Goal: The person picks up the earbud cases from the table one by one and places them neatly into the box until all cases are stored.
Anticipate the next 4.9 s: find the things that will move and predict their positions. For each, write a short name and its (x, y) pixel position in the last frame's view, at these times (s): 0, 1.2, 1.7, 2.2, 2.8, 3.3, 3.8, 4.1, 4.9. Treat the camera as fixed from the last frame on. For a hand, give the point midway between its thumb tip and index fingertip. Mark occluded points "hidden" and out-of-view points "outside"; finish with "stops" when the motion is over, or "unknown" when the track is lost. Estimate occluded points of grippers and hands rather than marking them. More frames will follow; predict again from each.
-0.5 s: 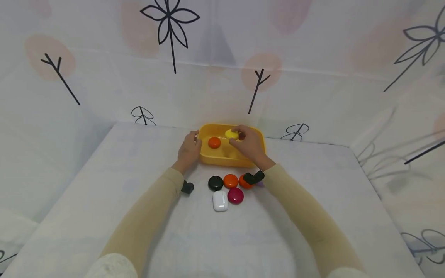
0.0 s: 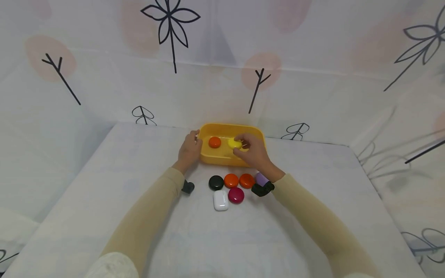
round yellow earbud case: (235, 143) (249, 175) (253, 188) (253, 193) stops
right hand: (240, 145) (256, 177) (260, 192) (259, 197) (259, 200) (259, 200) (259, 187) (260, 176) (247, 158)

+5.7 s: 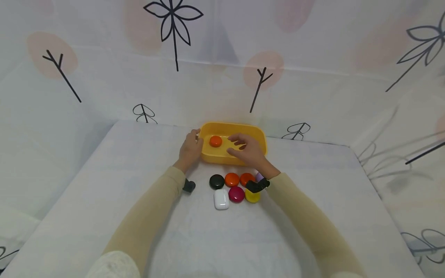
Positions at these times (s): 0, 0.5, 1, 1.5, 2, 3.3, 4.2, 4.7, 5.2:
round orange earbud case: (216, 141) (216, 141) (216, 141) (215, 142) (215, 141) (215, 140) (217, 132) (217, 131) (224, 133)
right hand: (234, 145) (226, 138) (220, 134) (219, 137) (219, 142) (220, 142) (220, 133) (221, 131) (229, 134)

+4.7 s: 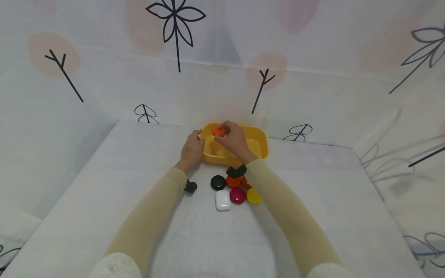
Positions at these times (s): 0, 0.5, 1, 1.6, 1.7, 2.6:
round orange earbud case: (219, 132) (226, 134) (237, 143) (257, 164) (259, 167) (273, 192)
right hand: (223, 132) (230, 135) (242, 145) (262, 167) (264, 170) (277, 196)

